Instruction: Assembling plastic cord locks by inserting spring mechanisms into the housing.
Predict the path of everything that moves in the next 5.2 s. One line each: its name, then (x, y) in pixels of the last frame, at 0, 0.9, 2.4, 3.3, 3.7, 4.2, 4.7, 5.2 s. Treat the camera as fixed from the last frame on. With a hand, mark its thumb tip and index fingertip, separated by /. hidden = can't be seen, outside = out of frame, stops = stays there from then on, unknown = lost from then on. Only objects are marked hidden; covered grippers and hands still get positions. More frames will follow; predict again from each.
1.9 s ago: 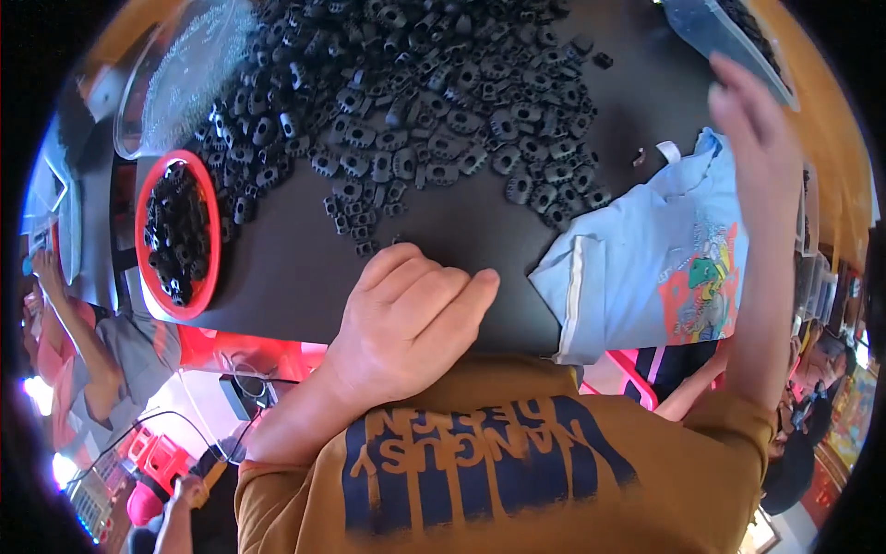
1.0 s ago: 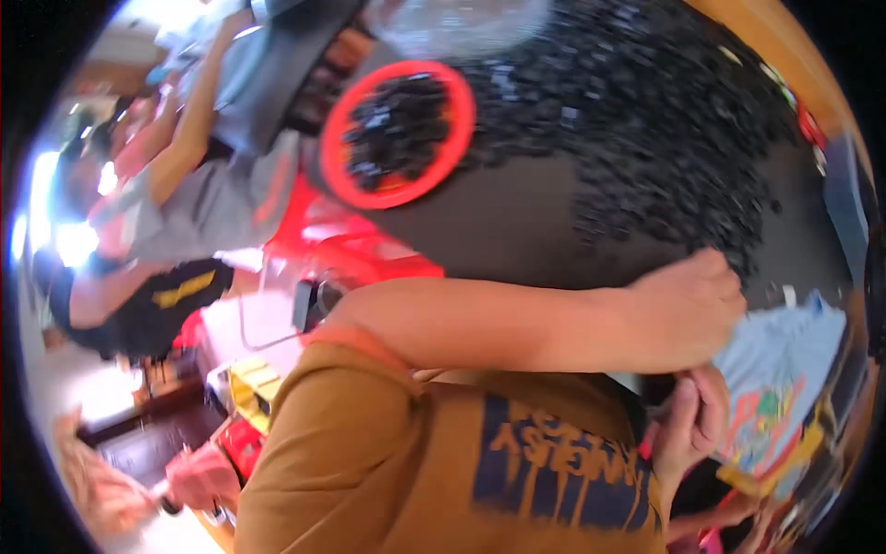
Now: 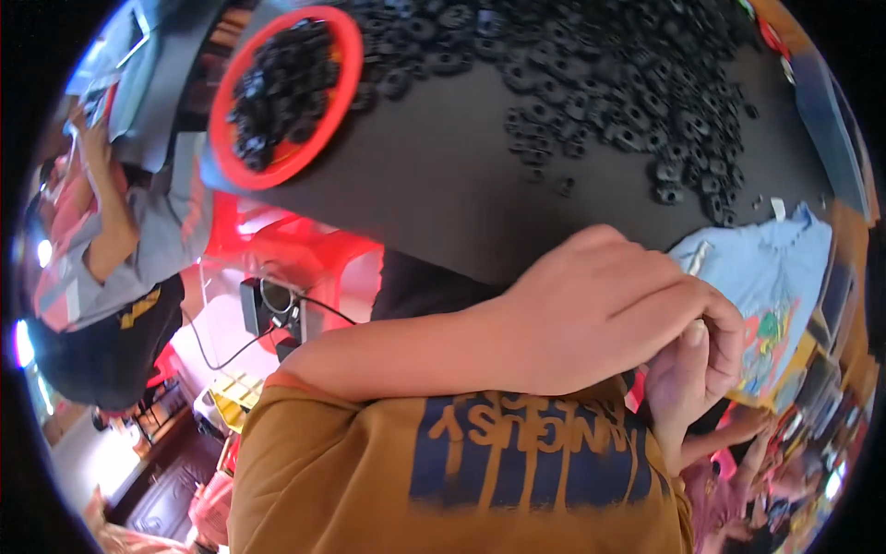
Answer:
black cord lock housing: hidden (668, 307) (683, 370) (749, 320) (722, 329) (686, 318) (681, 304) (692, 320)
black cord lock plunger: hidden (597, 224) hidden (718, 235) (687, 297) (678, 288) (667, 280) (657, 271)
small metal spring: hidden hidden hidden hidden (707, 331) (694, 313) (679, 296) (685, 316)
left hand: (665, 325)/(699, 311) (573, 222)/(600, 203) (755, 276)/(760, 269) (714, 259)/(721, 258) (707, 348)/(685, 317) (658, 307)/(666, 304) (659, 297)/(673, 285) (670, 300)/(682, 275)
right hand: (694, 330)/(701, 294) (646, 317)/(676, 284) (677, 387)/(685, 370) (754, 323)/(752, 309) (729, 336)/(731, 310) (688, 335)/(702, 300) (663, 320)/(680, 286) (671, 339)/(696, 308)

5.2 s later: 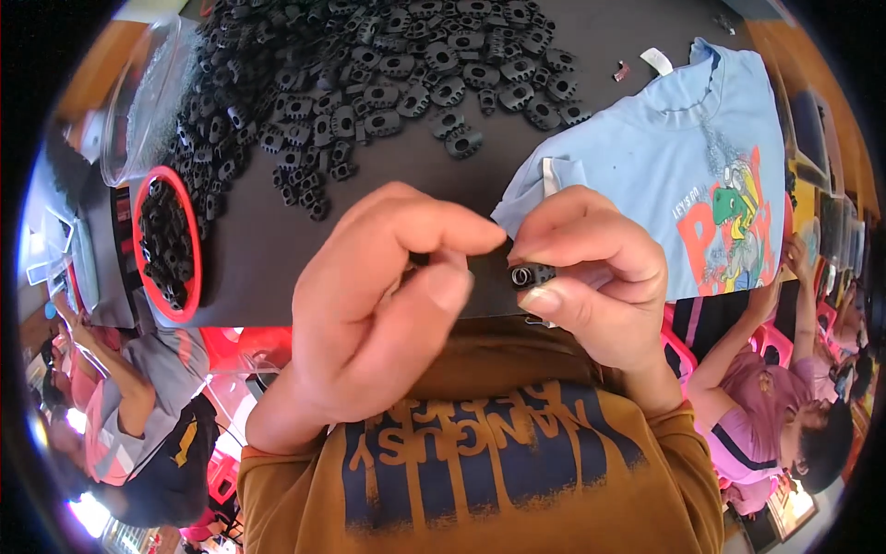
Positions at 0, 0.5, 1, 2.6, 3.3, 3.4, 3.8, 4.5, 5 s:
black cord lock housing: (534, 276) (538, 276) (533, 271) (534, 277) (526, 272) (528, 269) (535, 245) (539, 240) (554, 243)
black cord lock plunger: (418, 258) (482, 271) (493, 254) (496, 242) (495, 268) (499, 266) (514, 238) hidden hidden
left hand: (454, 279)/(474, 236) (451, 281)/(504, 225) (481, 259)/(477, 150) (485, 256)/(493, 183) (475, 284)/(478, 258) (471, 278)/(479, 253) (481, 255)/(505, 210) (502, 250)/(541, 186) (503, 287)/(520, 250)
right hand: (520, 308)/(525, 261) (528, 307)/(541, 256) (527, 302)/(532, 258) (523, 300)/(525, 259) (517, 292)/(520, 262) (516, 288)/(519, 258) (526, 277)/(528, 230) (534, 262)/(541, 231) (549, 265)/(551, 241)

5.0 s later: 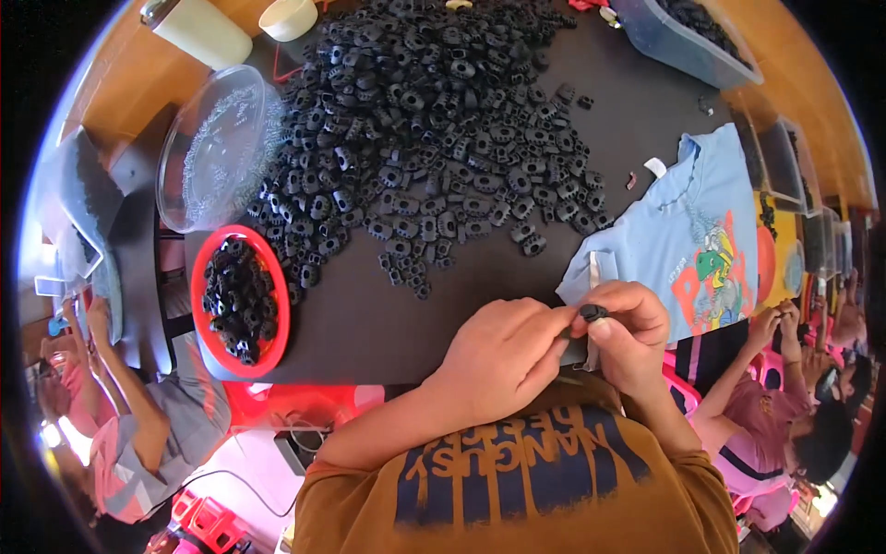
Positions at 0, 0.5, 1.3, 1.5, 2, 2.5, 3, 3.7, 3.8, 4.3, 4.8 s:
pile of black plastic cord lock parts: (415, 138) (415, 138) (415, 138) (415, 138) (414, 191) (415, 176) (413, 152) (424, 169) (426, 172) (424, 189) (411, 194)
left hand: (558, 345)/(571, 320) (550, 366)/(562, 347) (557, 361)/(574, 338) (548, 364)/(566, 340) (550, 372)/(568, 351) stops
right hand: (589, 328)/(591, 312) (708, 127)/(702, 118) (598, 271)/(603, 219) (570, 252)/(575, 174) (500, 245)/(483, 146) (491, 238)/(472, 142) (459, 260)/(441, 163) (504, 185)/(505, 85) (515, 135)/(533, 60) (483, 165)/(493, 74) (475, 188)/(467, 94)

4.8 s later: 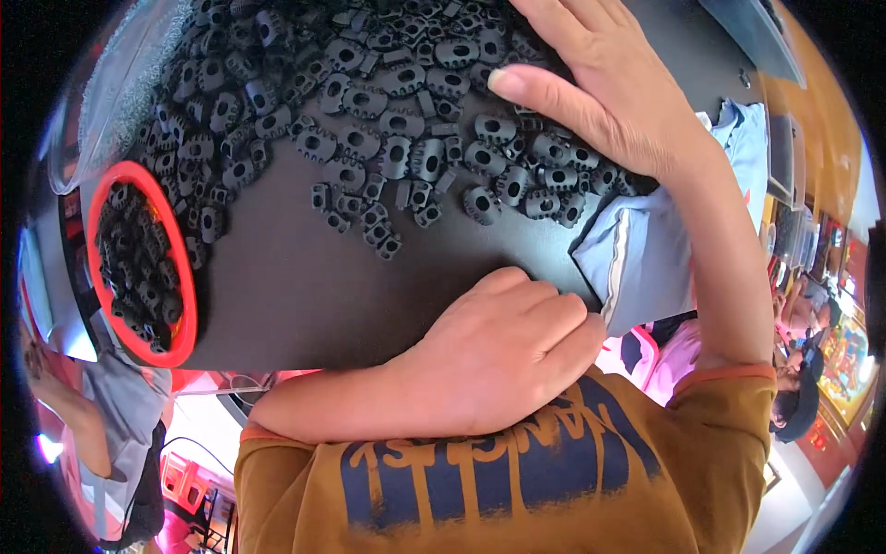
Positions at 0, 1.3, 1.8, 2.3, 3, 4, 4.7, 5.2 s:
black cord lock housing: hidden hidden hidden hidden (621, 304) (611, 312) (626, 388) (634, 390)
pile of black plastic cord lock parts: (374, 90) (612, 3) stops
left hand: (558, 355)/(588, 328) (551, 363)/(583, 332) (556, 290)/(600, 255) (516, 161)/(537, 127) (566, 311)/(612, 289) (501, 214)/(524, 174) (681, 195)/(709, 186) (680, 225)/(712, 216)
right hand: (506, 80)/outside (603, 166)/(624, 43) (617, 275)/(636, 235) (622, 283)/(629, 253) (601, 324)/(619, 279) (584, 327)/(612, 299) (616, 396)/(637, 374) (624, 401)/(638, 374)

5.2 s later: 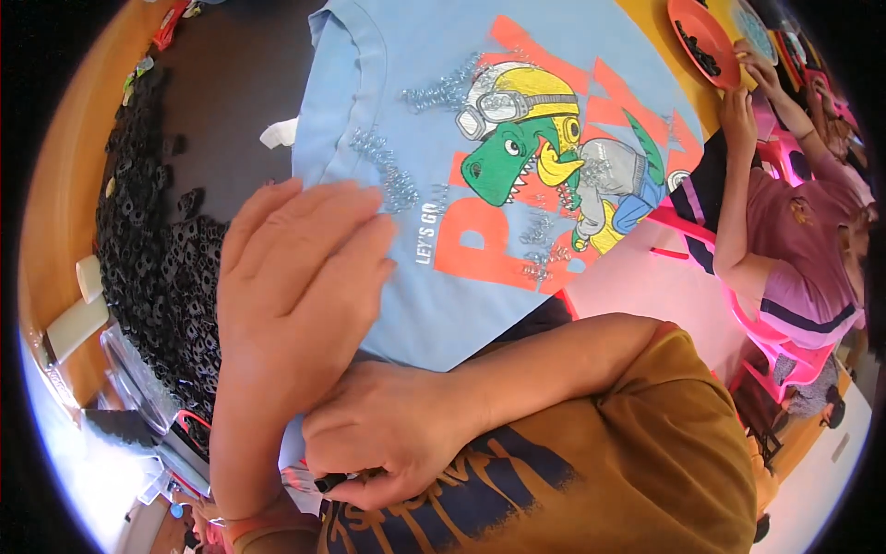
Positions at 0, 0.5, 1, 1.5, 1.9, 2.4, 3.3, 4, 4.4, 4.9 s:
black cord lock housing: (330, 482) (326, 486) (326, 480) (328, 483) (329, 488) (328, 486) (327, 483) (329, 484) (333, 431) (316, 381)
small metal spring: hidden hidden hidden hidden hidden hidden hidden (331, 164) (256, 345) (292, 395)
left hand: (359, 269)/(377, 213) (386, 248)/(419, 189) (432, 217)/(463, 114) (384, 251)/(397, 181) (380, 280)/(402, 228) (360, 199)/(386, 147) (343, 164)/(350, 131) (302, 189)/(304, 174) (245, 360)/(234, 336) (287, 404)/(268, 390)
right hand: (342, 487)/(339, 469) (341, 490)/(343, 472) (339, 490)/(347, 464) (343, 494)/(345, 467) (345, 495)/(340, 472) (345, 492)/(329, 472) (344, 491)/(320, 470) (342, 491)/(327, 474) (345, 445)/(317, 426) (324, 407)/(293, 376)

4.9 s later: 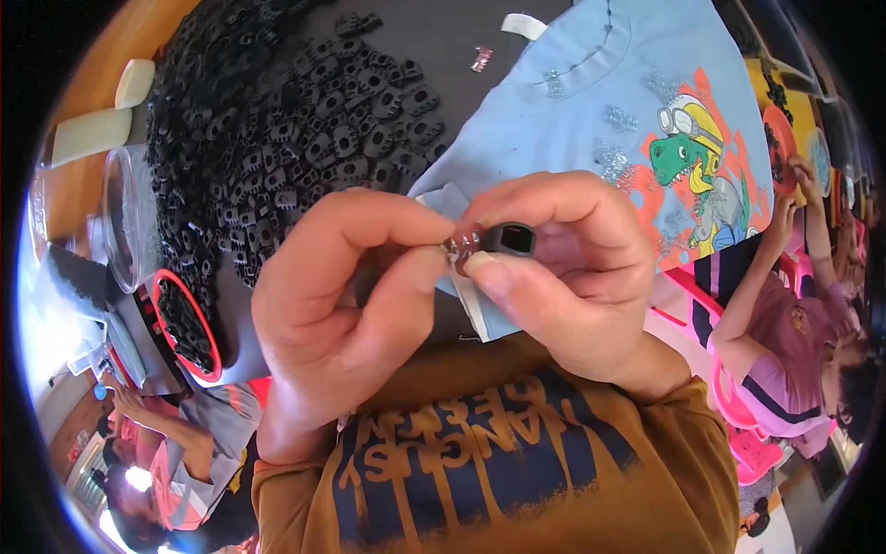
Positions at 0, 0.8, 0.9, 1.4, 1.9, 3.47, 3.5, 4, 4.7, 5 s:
black cord lock housing: (508, 240) (569, 223) (580, 183) (449, 260) (414, 296) (368, 312) (369, 313) (381, 307) hidden hidden
black cord lock plunger: hidden hidden hidden (335, 309) hidden (320, 328) (326, 329) (345, 314) hidden hidden
small metal spring: (455, 248) (453, 195) (459, 205) (418, 271) hidden (363, 313) (363, 314) hidden hidden hidden
left hand: (425, 261)/(430, 227) (429, 213)/(444, 202) (426, 221)/(440, 204) (385, 276)/(396, 255) (376, 300)/(371, 271) (306, 341)/(307, 316) (312, 344)/(316, 317) (340, 328)/(339, 306) (383, 342)/(370, 325) (395, 352)/(385, 335)
right hand: (485, 278)/(486, 221) (553, 224)/(558, 191) (570, 192)/(573, 164) (458, 279)/(426, 245) (416, 314)/(392, 279) (375, 337)/(347, 296) (374, 336)/(346, 296) (388, 332)/(368, 296) (461, 253)/(445, 234) (475, 233)/(465, 215)

